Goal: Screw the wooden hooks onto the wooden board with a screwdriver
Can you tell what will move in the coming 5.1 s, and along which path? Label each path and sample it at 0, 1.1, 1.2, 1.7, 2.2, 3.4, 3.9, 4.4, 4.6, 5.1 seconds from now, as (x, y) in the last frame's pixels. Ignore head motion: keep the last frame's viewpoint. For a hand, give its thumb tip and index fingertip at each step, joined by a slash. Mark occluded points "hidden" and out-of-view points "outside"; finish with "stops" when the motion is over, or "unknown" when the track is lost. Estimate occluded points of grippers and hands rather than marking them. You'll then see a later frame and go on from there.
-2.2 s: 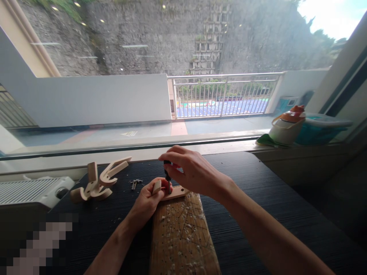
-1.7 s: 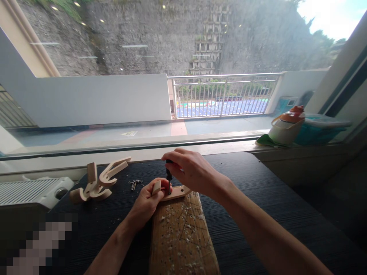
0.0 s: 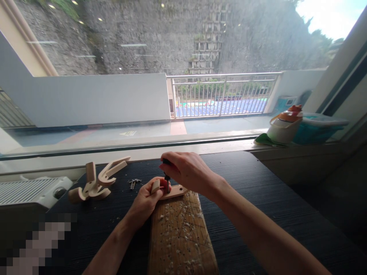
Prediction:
right hand: (162, 166)/(165, 167) (166, 167)/(158, 163) (167, 165)/(157, 163) (165, 164)/(160, 164) (165, 167)/(156, 169) (157, 172)/(150, 167) (162, 169)/(155, 164) (160, 167)/(154, 166) (160, 165)/(156, 165) (164, 165)/(153, 164)

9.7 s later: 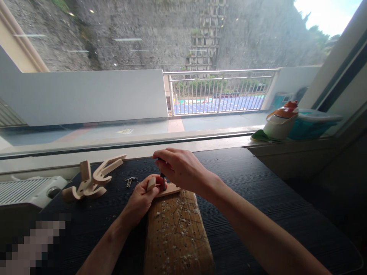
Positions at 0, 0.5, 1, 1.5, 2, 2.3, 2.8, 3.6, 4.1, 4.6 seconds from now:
right hand: (159, 162)/(153, 161) (160, 162)/(150, 163) (157, 162)/(154, 163) (163, 160)/(152, 160) (158, 161)/(156, 163) (164, 165)/(150, 162) (162, 163)/(152, 161) (157, 168)/(155, 162) (154, 169)/(158, 163) (157, 168)/(158, 165)

